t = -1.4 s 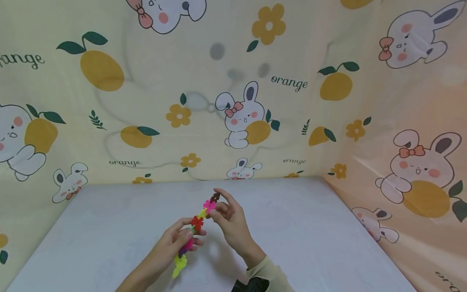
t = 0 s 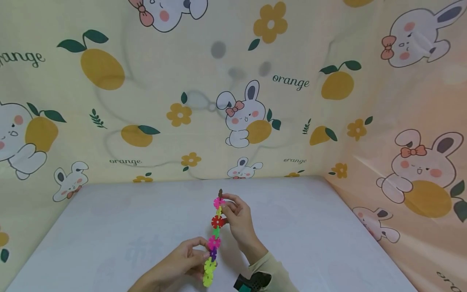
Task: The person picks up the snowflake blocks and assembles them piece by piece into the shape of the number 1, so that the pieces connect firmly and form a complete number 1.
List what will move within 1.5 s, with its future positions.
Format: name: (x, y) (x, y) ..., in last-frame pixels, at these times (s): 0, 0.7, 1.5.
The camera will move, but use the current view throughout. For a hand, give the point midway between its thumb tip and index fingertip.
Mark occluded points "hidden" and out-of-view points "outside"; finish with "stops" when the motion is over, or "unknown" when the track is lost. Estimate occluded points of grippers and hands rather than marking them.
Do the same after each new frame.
right hand: (225, 200) (222, 203) (220, 209)

